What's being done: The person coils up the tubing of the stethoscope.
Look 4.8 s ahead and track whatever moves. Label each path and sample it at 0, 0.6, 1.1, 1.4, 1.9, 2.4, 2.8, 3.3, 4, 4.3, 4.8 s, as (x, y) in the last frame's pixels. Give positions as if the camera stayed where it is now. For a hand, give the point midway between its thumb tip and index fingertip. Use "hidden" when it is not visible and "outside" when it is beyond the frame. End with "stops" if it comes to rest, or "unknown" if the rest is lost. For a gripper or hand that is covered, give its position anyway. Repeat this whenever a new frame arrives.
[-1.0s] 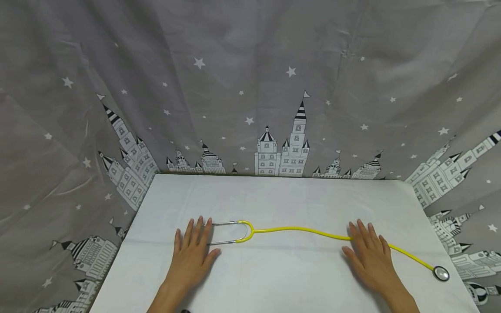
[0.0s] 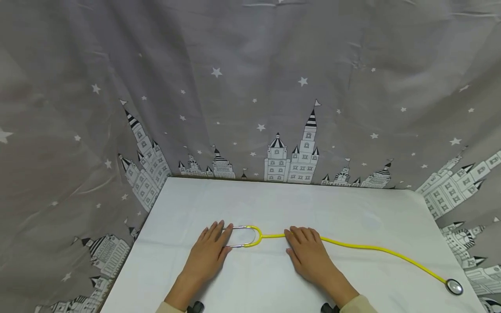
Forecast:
yellow stethoscope: (305, 237) (288, 237) (290, 233) (291, 233) (296, 228) (301, 229) (302, 226) (304, 217) (290, 224) (282, 230) (274, 246)
left hand: (223, 236) (225, 236) (226, 235) (228, 237) (230, 238) (227, 242) (229, 241) (235, 242) (242, 247) (245, 250) (254, 257)
right hand: (276, 240) (281, 237) (283, 232) (284, 233) (289, 229) (297, 231) (305, 228) (302, 219) (280, 225) (275, 228) (263, 238)

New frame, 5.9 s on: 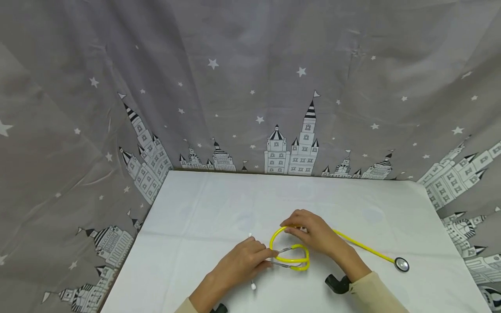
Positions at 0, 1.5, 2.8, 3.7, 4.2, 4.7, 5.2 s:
yellow stethoscope: (288, 252) (290, 233) (266, 226) (284, 252) (294, 268) (289, 248) (290, 259)
left hand: (264, 260) (260, 241) (242, 227) (264, 255) (277, 272) (268, 250) (272, 258)
right hand: (274, 229) (313, 228) (300, 258) (285, 204) (290, 207) (289, 224) (298, 213)

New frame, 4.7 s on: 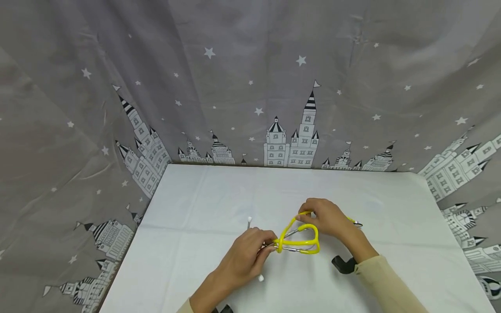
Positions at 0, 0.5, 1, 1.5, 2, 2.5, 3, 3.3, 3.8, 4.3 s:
yellow stethoscope: (288, 242) (290, 252) (295, 263) (281, 238) (258, 207) (254, 213) (260, 220) (267, 224) (283, 238) (293, 257)
left hand: (268, 244) (271, 252) (276, 264) (258, 237) (239, 210) (238, 213) (246, 221) (251, 227) (264, 241) (276, 258)
right hand: (289, 217) (298, 206) (314, 206) (313, 232) (288, 283) (276, 298) (284, 268) (284, 239) (284, 213) (287, 200)

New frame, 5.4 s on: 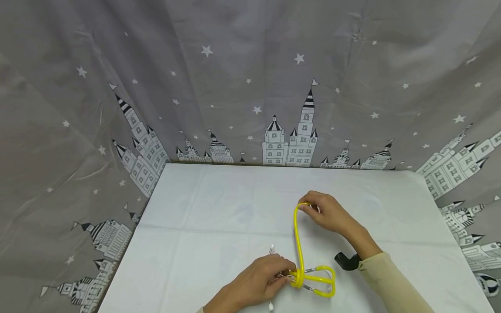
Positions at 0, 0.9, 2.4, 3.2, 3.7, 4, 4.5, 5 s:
yellow stethoscope: (301, 276) (302, 279) (298, 270) (275, 227) (260, 207) (257, 207) (256, 210) (262, 219)
left hand: (284, 276) (284, 277) (280, 269) (256, 230) (242, 214) (239, 212) (239, 214) (246, 224)
right hand: (290, 208) (304, 213) (312, 214) (308, 240) (302, 262) (294, 275) (277, 291) (281, 254)

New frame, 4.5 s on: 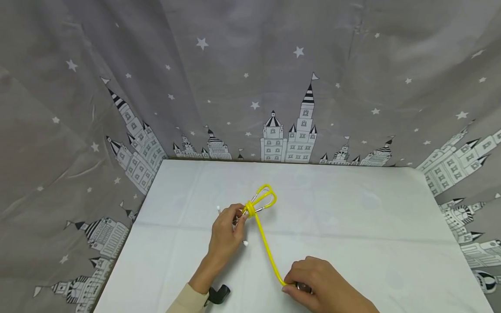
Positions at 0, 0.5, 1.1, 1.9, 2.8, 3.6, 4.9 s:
yellow stethoscope: (254, 208) (260, 218) (279, 235) (300, 268) (300, 278) (292, 270) (263, 225)
left hand: (237, 212) (244, 222) (260, 238) (281, 267) (281, 276) (272, 270) (246, 229)
right hand: (275, 290) (279, 254) (289, 220) (298, 210) (301, 221) (301, 235) (268, 266)

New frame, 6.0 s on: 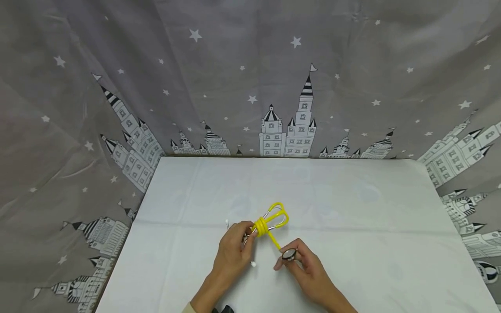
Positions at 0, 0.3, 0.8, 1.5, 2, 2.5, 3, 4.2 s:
yellow stethoscope: (264, 225) (267, 228) (273, 234) (274, 234) (276, 236) (277, 238) (276, 237) (286, 233)
left hand: (246, 229) (249, 232) (254, 236) (255, 238) (257, 239) (258, 240) (257, 242) (258, 232)
right hand: (272, 256) (275, 249) (277, 241) (278, 239) (279, 239) (281, 238) (289, 236) (299, 243)

